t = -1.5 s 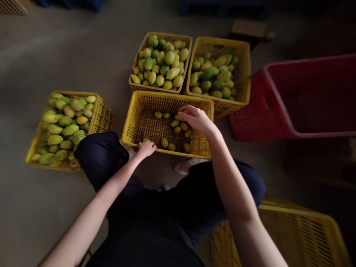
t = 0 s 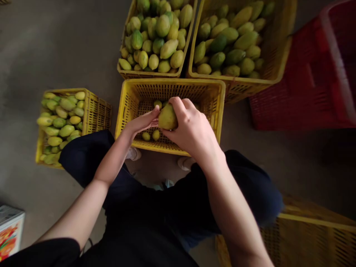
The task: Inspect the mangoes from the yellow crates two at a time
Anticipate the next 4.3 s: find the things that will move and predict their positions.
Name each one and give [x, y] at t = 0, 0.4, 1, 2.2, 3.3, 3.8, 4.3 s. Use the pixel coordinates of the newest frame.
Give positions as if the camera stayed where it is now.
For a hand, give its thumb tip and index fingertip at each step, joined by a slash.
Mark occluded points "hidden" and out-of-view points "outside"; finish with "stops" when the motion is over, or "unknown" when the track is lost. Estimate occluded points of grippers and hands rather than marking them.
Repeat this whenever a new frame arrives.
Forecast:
blemished yellow-green mango: [167, 117] [182, 112] [196, 100] [160, 128] [183, 120] [169, 124] [174, 117]
smooth yellow mango: [146, 136] [146, 136] [161, 127] [103, 148] [129, 127] [111, 142] [108, 135]
right hand: [164, 125]/[165, 102] [179, 118]/[184, 99] [189, 110]/[198, 90] [157, 108]/[156, 135] [188, 100]/[183, 101] [173, 108]/[167, 114] [179, 103]/[174, 109]

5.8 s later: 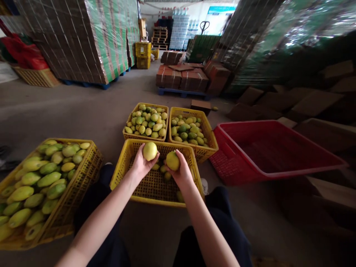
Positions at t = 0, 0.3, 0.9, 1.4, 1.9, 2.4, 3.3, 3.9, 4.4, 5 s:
blemished yellow-green mango: [172, 161] [172, 160] [173, 162] [173, 162] [172, 160] [169, 162] [172, 161] [177, 150] [173, 152] [174, 152]
smooth yellow mango: [150, 151] [147, 150] [147, 152] [147, 154] [146, 153] [143, 153] [148, 152] [150, 145] [158, 151] [158, 151]
left hand: [145, 144]/[152, 145] [143, 144]/[148, 141] [145, 149]/[150, 147] [143, 149]/[148, 146] [141, 146]/[145, 144] [140, 148]/[144, 144] [144, 146]/[156, 151] [159, 149]/[150, 139] [166, 158]/[159, 141] [165, 158]/[158, 140]
right hand: [175, 150]/[173, 154] [178, 150]/[174, 153] [178, 153]/[172, 155] [176, 152]/[171, 156] [177, 152]/[171, 153] [175, 152]/[169, 155] [174, 150]/[167, 160] [171, 155]/[180, 143] [172, 156]/[176, 143] [176, 157]/[177, 144]

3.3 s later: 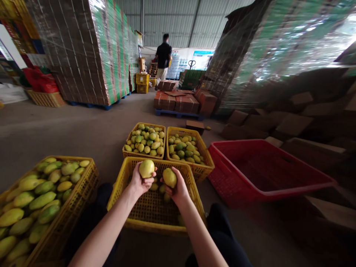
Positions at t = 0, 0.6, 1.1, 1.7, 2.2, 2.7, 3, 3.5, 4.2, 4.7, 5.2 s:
blemished yellow-green mango: [170, 177] [174, 166] [170, 167] [172, 167] [169, 171] [167, 173] [165, 173] [165, 173] [178, 167] [171, 174] [163, 171]
smooth yellow mango: [147, 168] [149, 161] [157, 167] [156, 166] [154, 170] [152, 169] [151, 169] [151, 169] [162, 173] [156, 167] [149, 165]
left hand: [143, 163]/[155, 167] [157, 165]/[149, 155] [164, 174]/[157, 157] [163, 173]/[157, 157] [151, 153]/[157, 168] [149, 154]/[158, 169] [147, 155]/[152, 169] [146, 156]/[153, 170] [165, 183]/[165, 165] [150, 167]/[150, 160] [153, 161]/[153, 161]
right hand: [171, 167]/[165, 176] [168, 171]/[176, 160] [170, 172]/[172, 159] [173, 173]/[174, 160] [173, 167]/[171, 168] [173, 165]/[160, 181] [170, 165]/[159, 182] [169, 166]/[158, 182] [172, 174]/[179, 161] [169, 186]/[172, 165] [167, 175]/[167, 167]

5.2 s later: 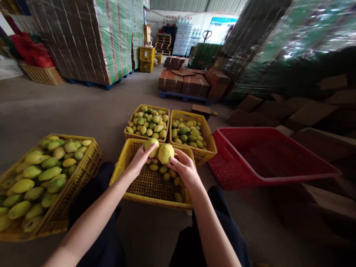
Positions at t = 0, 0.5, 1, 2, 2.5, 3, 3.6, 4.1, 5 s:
blemished yellow-green mango: [166, 154] [168, 155] [169, 156] [156, 218] hidden hidden [172, 156] [176, 161] [169, 166]
smooth yellow mango: [151, 147] [155, 151] [155, 151] [143, 151] [144, 150] [147, 148] [155, 155] [157, 159] [154, 158]
left hand: [156, 143]/[155, 143] [157, 142]/[156, 151] [159, 147]/[159, 147] [150, 158]/[148, 145] [151, 157]/[149, 144] [154, 154]/[152, 141] [161, 167]/[158, 149] [161, 171]/[163, 151] [153, 144]/[158, 160]
right hand: [170, 157]/[170, 150] [169, 156]/[166, 151] [170, 156]/[166, 153] [159, 220]/[135, 208] unknown

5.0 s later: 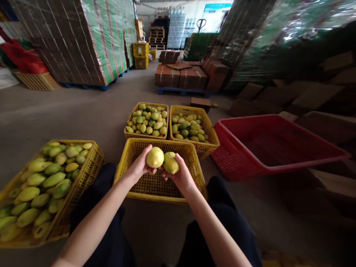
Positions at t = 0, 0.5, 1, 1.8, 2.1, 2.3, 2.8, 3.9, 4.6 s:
blemished yellow-green mango: [171, 163] [172, 162] [174, 158] [182, 157] [182, 158] [181, 158] [171, 157] [157, 195] [175, 156]
smooth yellow mango: [155, 157] [157, 157] [156, 150] [161, 154] [161, 154] [161, 153] [154, 158] [152, 158] [147, 154]
left hand: [153, 142]/[159, 159] [156, 144]/[158, 151] [165, 157]/[151, 144] [162, 165]/[160, 143] [160, 163]/[158, 144] [157, 156]/[158, 143] [152, 147]/[156, 150] [150, 150]/[152, 146] [144, 143]/[148, 138]
right hand: [174, 152]/[166, 158] [176, 150]/[166, 162] [166, 162]/[173, 151] [176, 164]/[186, 155] [180, 164]/[189, 157] [177, 164]/[190, 153] [169, 163]/[175, 154] [152, 176]/[139, 187] [180, 151]/[176, 147]

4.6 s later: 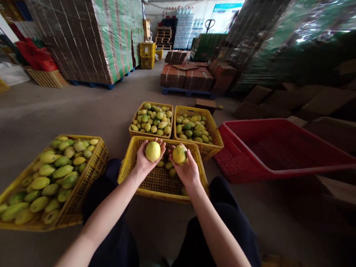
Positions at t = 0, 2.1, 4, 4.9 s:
left hand: [150, 141]/[155, 136] [144, 142]/[145, 140] [153, 160]/[152, 163] [153, 163]/[151, 156]
right hand: [186, 149]/[181, 146] [167, 126]/[166, 126] [195, 148]/[191, 149] [203, 150]/[201, 151]

